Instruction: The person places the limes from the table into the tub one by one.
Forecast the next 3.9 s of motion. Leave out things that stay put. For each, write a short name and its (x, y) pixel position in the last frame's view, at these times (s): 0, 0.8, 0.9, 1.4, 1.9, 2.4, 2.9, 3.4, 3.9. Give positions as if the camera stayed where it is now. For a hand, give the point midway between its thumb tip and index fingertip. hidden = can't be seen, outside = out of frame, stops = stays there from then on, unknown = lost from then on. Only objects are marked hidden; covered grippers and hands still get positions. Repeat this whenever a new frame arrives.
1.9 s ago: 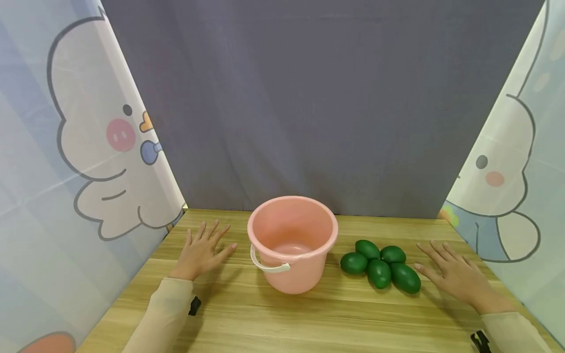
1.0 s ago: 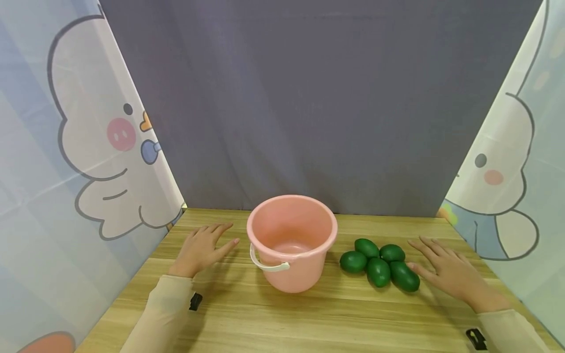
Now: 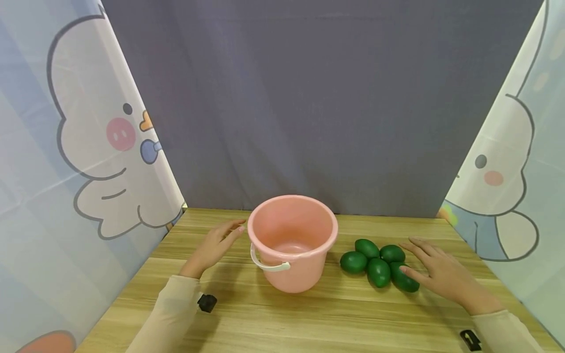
right hand: (406, 262) (403, 271) (402, 272) (400, 276) (399, 280) (400, 282) (402, 282) (403, 279) (405, 276)

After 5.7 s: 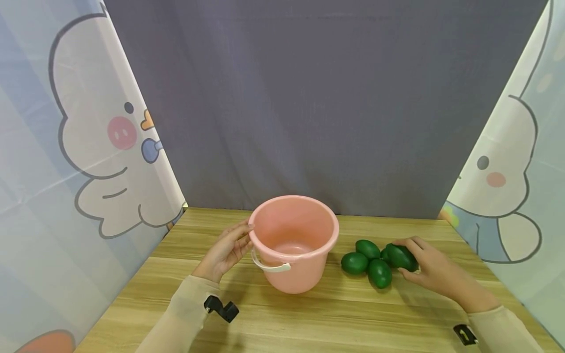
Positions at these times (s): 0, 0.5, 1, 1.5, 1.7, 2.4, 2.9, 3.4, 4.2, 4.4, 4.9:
dark green lime: (402, 258) (396, 252) (390, 248) (384, 242) (383, 239) (375, 233) (371, 227) (366, 224) (356, 218) (354, 217) (347, 215)
right hand: (403, 262) (397, 256) (391, 253) (386, 248) (383, 244) (375, 235) (370, 230) (366, 226) (354, 222) (351, 221) (346, 220)

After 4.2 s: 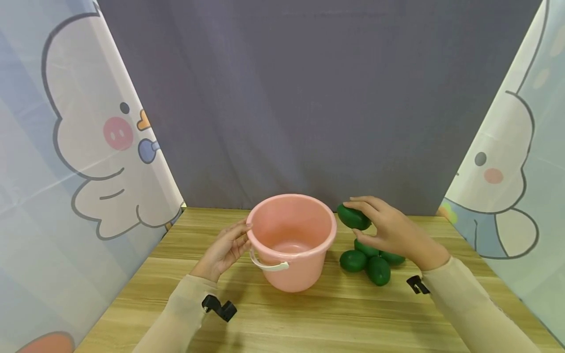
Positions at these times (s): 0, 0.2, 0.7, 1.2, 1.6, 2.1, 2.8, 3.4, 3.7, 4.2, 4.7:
dark green lime: (354, 217) (351, 216) (345, 214) (336, 211) (330, 209) (323, 209) (317, 214) (318, 217) (302, 242) (302, 242) hidden
right hand: (352, 221) (349, 219) (344, 219) (333, 216) (327, 213) (320, 215) (313, 218) (314, 222) (316, 220) (321, 220) (328, 222)

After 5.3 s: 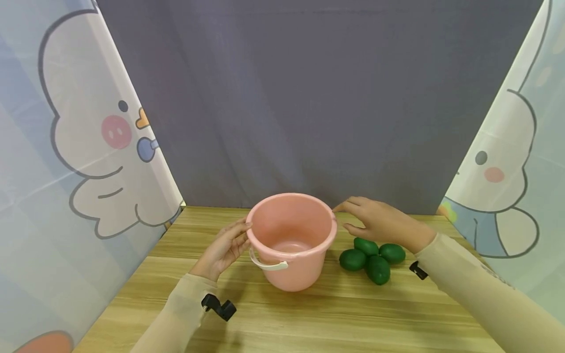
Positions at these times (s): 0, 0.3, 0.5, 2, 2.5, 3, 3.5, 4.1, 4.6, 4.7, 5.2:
right hand: (341, 224) (346, 226) (350, 227) (368, 255) (373, 262) (373, 272) (373, 273) (375, 276) (376, 276) (376, 275) (378, 268)

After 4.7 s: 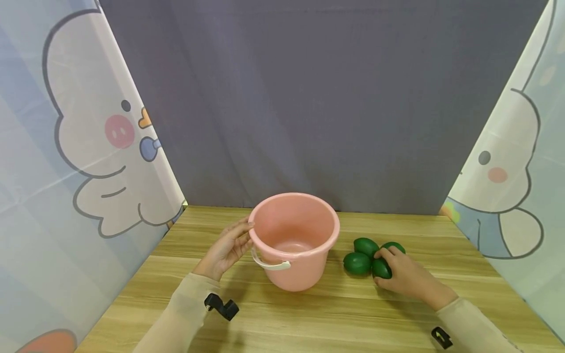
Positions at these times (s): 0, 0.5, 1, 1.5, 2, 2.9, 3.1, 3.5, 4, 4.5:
dark green lime: (382, 269) (383, 264) (384, 259) (384, 255) (382, 250) (381, 242) (381, 239) (381, 235) (380, 232) (377, 227)
right hand: (378, 275) (380, 268) (380, 263) (380, 258) (378, 253) (376, 244) (376, 242) (376, 236) (375, 233) (372, 228)

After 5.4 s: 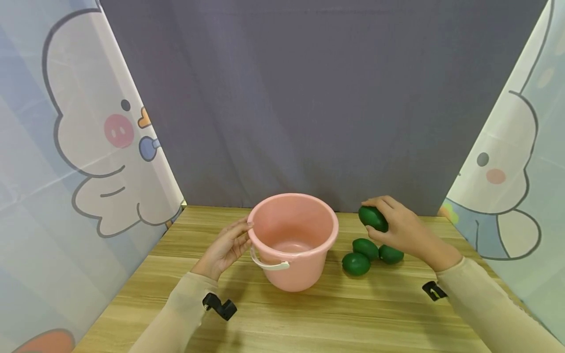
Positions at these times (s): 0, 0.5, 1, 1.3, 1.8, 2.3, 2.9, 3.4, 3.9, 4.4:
dark green lime: (373, 219) (368, 216) (363, 213) (359, 212) (350, 211) (341, 211) (332, 211) (326, 211) (323, 208) (320, 209)
right hand: (369, 219) (362, 216) (357, 213) (354, 213) (343, 212) (334, 213) (325, 212) (318, 212) (316, 209) (312, 211)

